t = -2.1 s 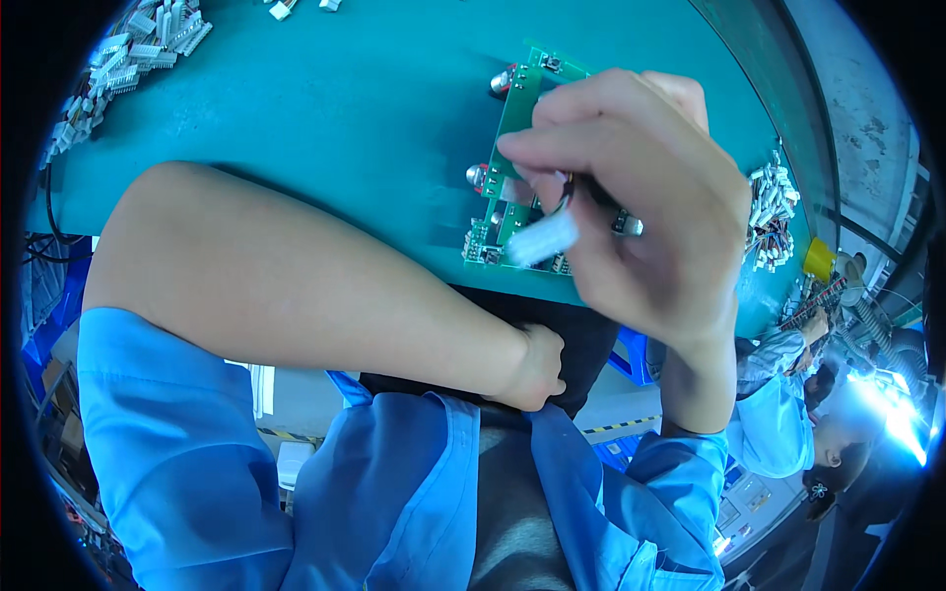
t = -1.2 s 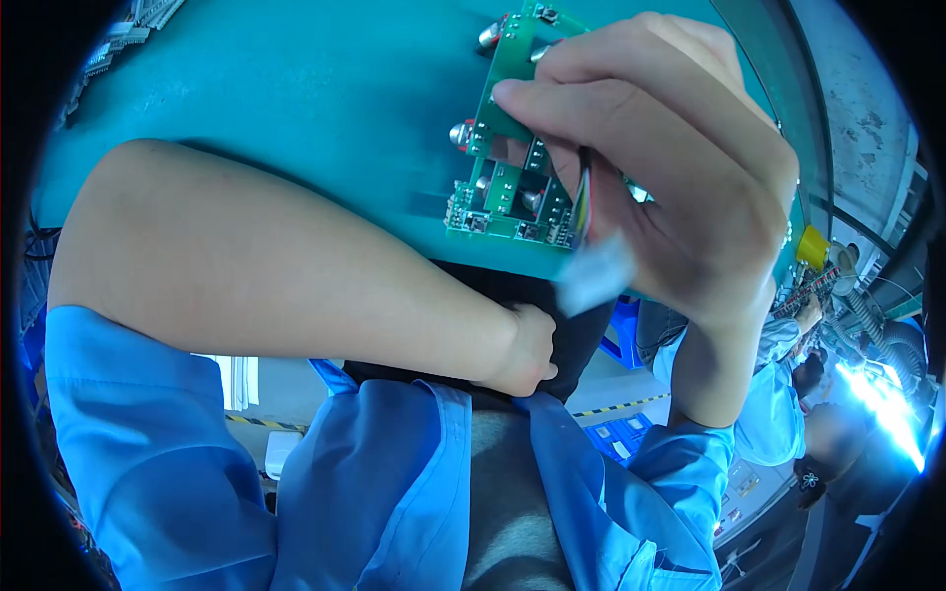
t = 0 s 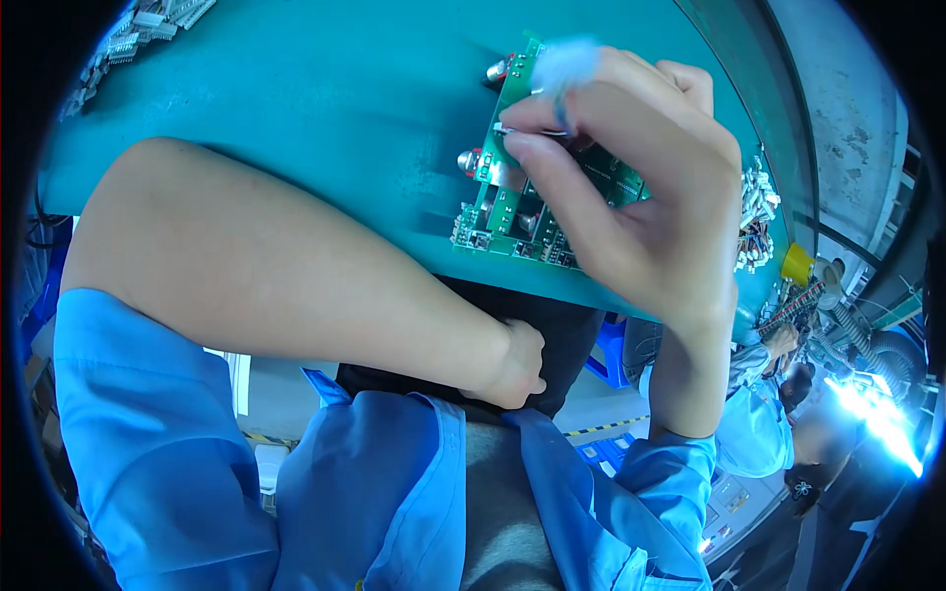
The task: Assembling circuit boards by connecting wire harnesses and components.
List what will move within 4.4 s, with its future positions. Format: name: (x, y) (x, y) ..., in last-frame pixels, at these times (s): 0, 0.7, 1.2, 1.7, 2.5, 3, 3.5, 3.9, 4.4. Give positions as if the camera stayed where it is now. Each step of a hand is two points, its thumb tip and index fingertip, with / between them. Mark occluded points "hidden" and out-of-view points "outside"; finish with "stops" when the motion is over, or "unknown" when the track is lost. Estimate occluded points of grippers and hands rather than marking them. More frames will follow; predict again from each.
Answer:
multicolored wire harness with white connectors: (562, 115) (586, 51) stops
multicolored wire harness with white connectors: hidden hidden hidden hidden (732, 206) (713, 165) (726, 138) (688, 114) (682, 96)
left hand: (490, 383)/(490, 378) (472, 381)/(472, 380) (472, 382)/(469, 378) (472, 375)/(470, 372) stops
right hand: (535, 163)/(520, 150) (494, 70)/outside (734, 112)/(758, 94) (742, 208)/(743, 211) (750, 251)/(749, 239) (714, 168)/(710, 161) (741, 155)/(732, 132) (715, 151)/(709, 135) (713, 127)/(713, 127)

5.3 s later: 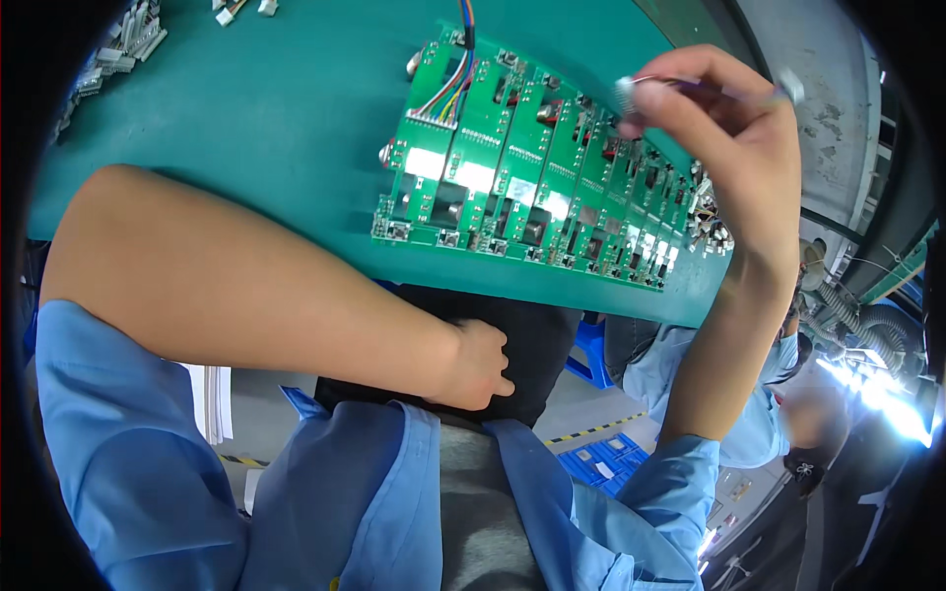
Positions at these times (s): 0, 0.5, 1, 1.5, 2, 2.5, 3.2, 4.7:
multicolored wire harness with white connectors: (709, 92) (548, 73) (565, 117) (534, 174) (500, 176) (314, 56) stops
multicolored wire harness with white connectors: hidden hidden hidden hidden hidden hidden (717, 201) (636, 123)
right hand: (626, 83)/(623, 89) (493, 121)/(502, 117) (467, 142)/(486, 137) (379, 146)/(392, 112) (370, 225)/(386, 147) (518, 42)/outside (711, 195)/(716, 185) (613, 167)/(613, 145)

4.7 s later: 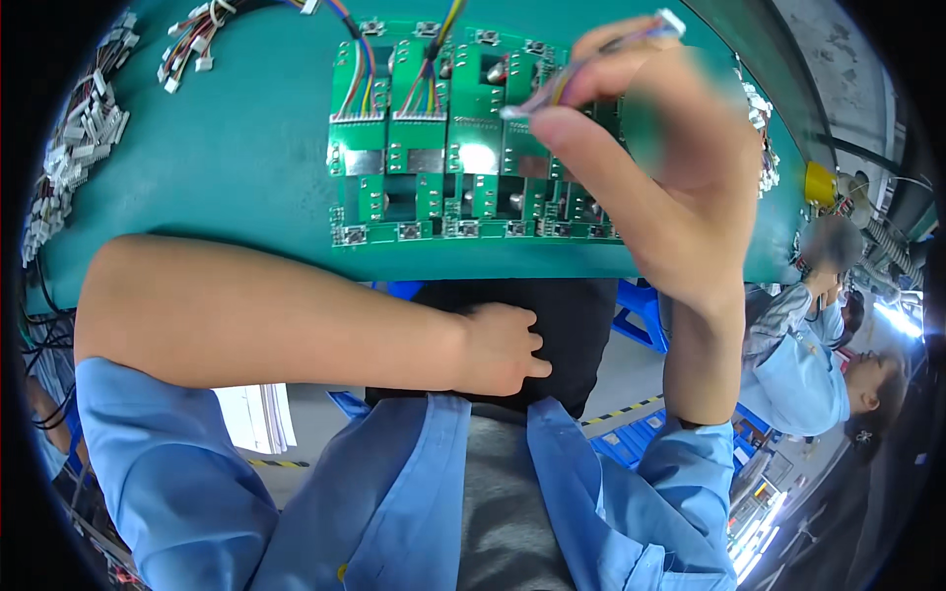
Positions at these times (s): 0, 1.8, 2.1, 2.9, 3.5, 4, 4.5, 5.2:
multicolored wire harness with white connectors: (576, 66) (531, 61) (479, 43) stops
multicolored wire harness with white connectors: hidden hidden hidden (760, 106) (766, 137) hidden hidden (705, 237)
right hand: (562, 125)/(562, 100) (465, 136)/(468, 107) outside (769, 101)/(763, 92) (770, 144)/(775, 125) (743, 140)/(745, 123) (754, 182)/(753, 168) (720, 259)/(720, 247)

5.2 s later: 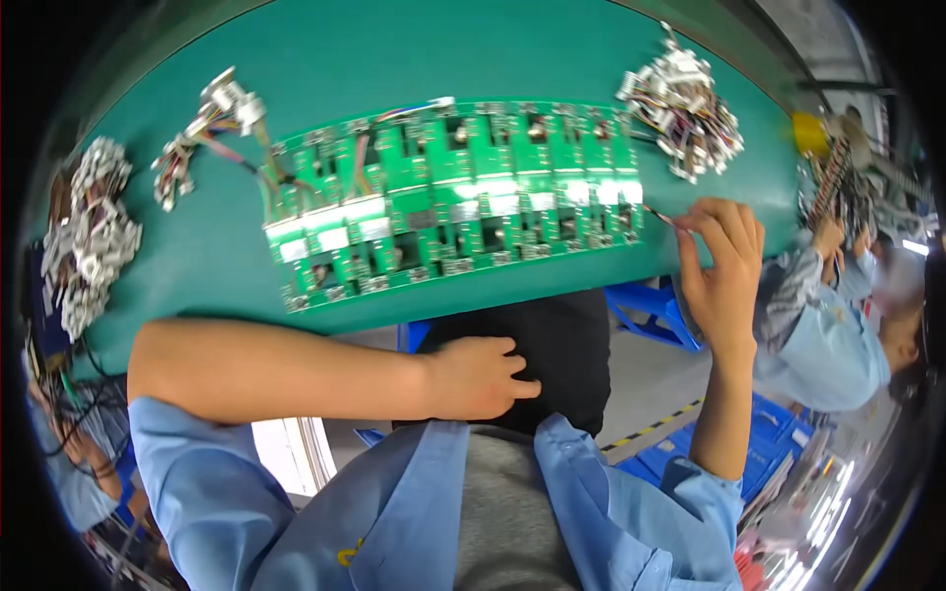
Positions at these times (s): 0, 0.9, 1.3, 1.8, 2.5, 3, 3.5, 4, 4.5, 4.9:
multicolored wire harness with white connectors: (665, 219) (474, 106) (457, 104) (477, 162) (458, 137) (460, 168) (476, 169) (468, 224) (467, 125) (420, 114)
right hand: (688, 236)/(683, 224) (441, 182)/(431, 174) (450, 183)/(443, 173) (400, 210)/(393, 204) (414, 195)/(413, 190) (414, 208)/(412, 203) (407, 198)/(411, 194) (413, 213)/(417, 211) (422, 191)/(428, 168) (454, 149)/(486, 38)

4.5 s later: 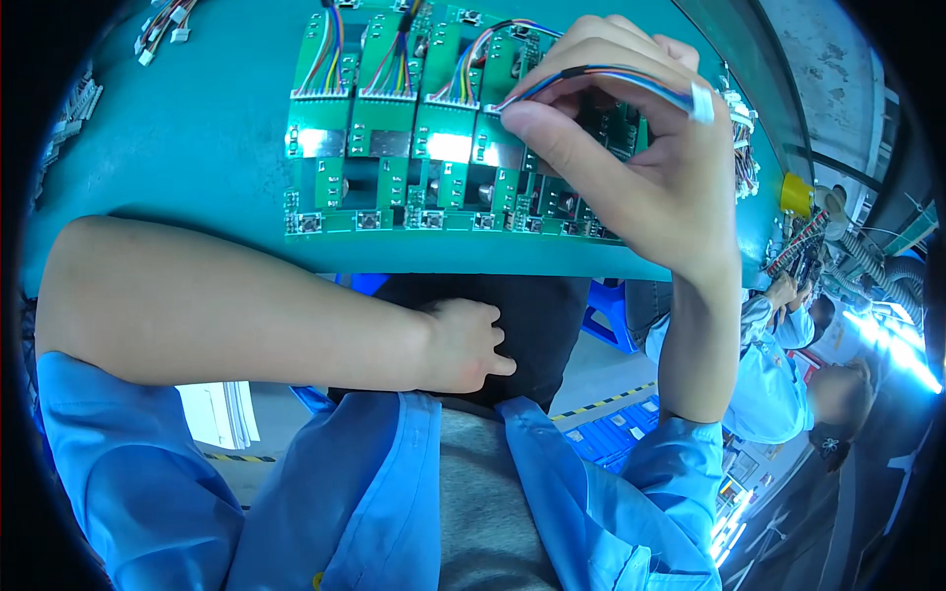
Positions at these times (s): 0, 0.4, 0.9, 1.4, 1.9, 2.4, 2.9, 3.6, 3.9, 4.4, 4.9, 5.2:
multicolored wire harness with white connectors: (573, 72) (497, 39) stops
multicolored wire harness with white connectors: hidden hidden hidden (746, 143) (749, 235) (759, 253) (614, 80) (606, 137) (612, 141) (552, 40) stops
right hand: (507, 120)/(530, 98) (533, 91)/(613, 1) (684, 108)/(724, 69) (749, 150)/(757, 144) (746, 242)/(754, 241) (729, 261)/(733, 250) (559, 128)/(562, 107) (511, 145)/(519, 96) (541, 152)/(550, 74) (566, 41)/outside (639, 62)/(661, 14) (732, 140)/(740, 132)

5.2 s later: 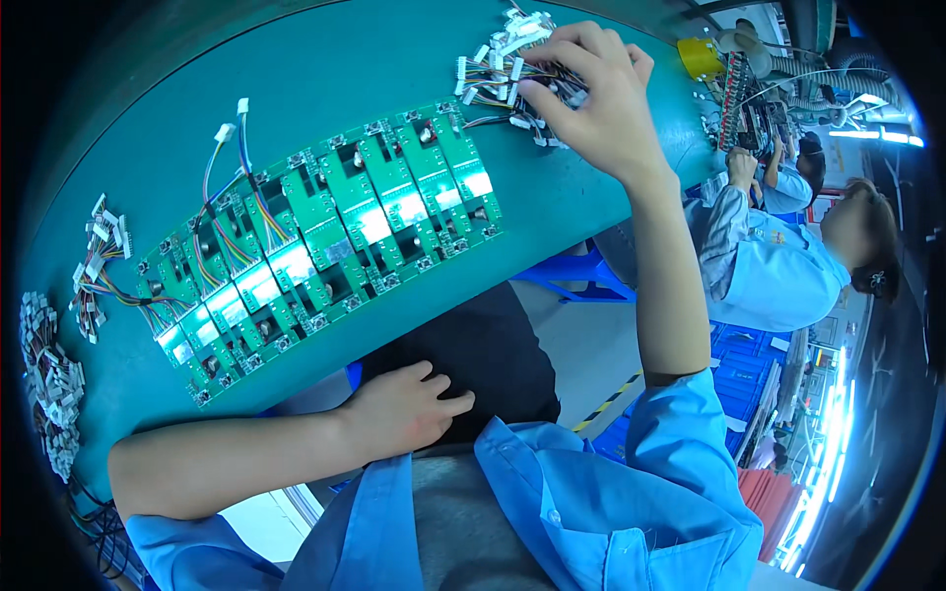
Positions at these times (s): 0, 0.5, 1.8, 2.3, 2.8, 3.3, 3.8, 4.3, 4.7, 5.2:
multicolored wire harness with white connectors: hidden (633, 70) (333, 166) (339, 213) (344, 212) (289, 152) stops
right hand: (537, 67)/(540, 53) (654, 70)/(657, 58) (327, 217)/(321, 206) (322, 224)/(320, 227) (322, 228)/(320, 227) (314, 182)/(344, 80) (313, 146)/(373, 35) (524, 110)/(533, 96) (540, 121)/(562, 119) (558, 115)/(574, 114)

